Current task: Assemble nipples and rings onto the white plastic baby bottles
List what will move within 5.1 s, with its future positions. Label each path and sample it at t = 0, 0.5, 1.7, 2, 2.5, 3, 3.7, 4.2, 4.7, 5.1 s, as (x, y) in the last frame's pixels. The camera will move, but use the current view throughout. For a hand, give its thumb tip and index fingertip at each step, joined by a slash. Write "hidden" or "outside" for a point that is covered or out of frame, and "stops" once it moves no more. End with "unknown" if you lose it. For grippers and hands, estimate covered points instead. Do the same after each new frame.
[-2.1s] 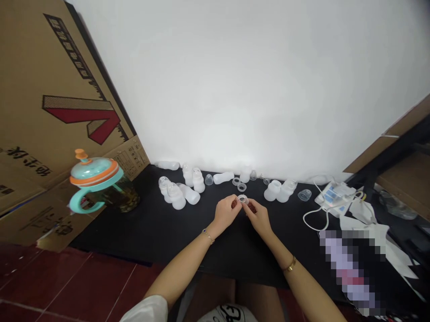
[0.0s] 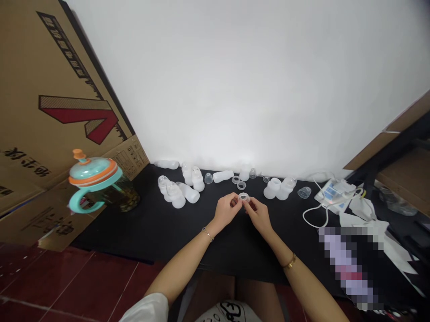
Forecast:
left hand: (242, 200)/(241, 204) (242, 201)/(239, 206) (241, 201)/(238, 206) (241, 201)/(238, 206) (241, 201)/(238, 206) (241, 201)/(238, 206) (241, 200)/(240, 207) (241, 201)/(238, 210) (241, 200)/(237, 212) (241, 201)/(236, 213)

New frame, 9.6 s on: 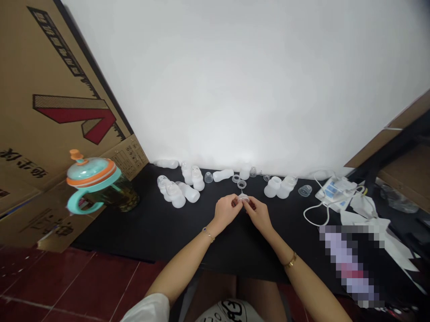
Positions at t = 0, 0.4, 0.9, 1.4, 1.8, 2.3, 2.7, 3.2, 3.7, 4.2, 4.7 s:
right hand: (244, 201)/(242, 202) (243, 201)/(242, 202) (244, 200)/(242, 203) (244, 200)/(242, 203) (244, 201)/(242, 204) (244, 200)/(241, 201) (244, 201)/(244, 198) (244, 200)/(243, 199) (243, 200)/(242, 202) (244, 200)/(243, 204) (245, 199)/(247, 211)

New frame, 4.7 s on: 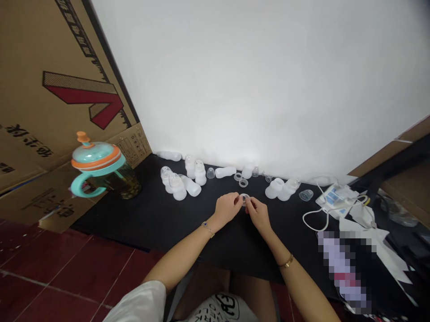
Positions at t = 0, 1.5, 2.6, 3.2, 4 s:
left hand: (241, 197)/(238, 205) (243, 198)/(238, 205) (245, 198)/(242, 200) (246, 197)/(245, 190) (246, 199)/(244, 194)
right hand: (246, 198)/(247, 210) (247, 198)/(243, 196) (248, 197)/(252, 199) (249, 199)/(250, 193) (271, 188)/(278, 180)

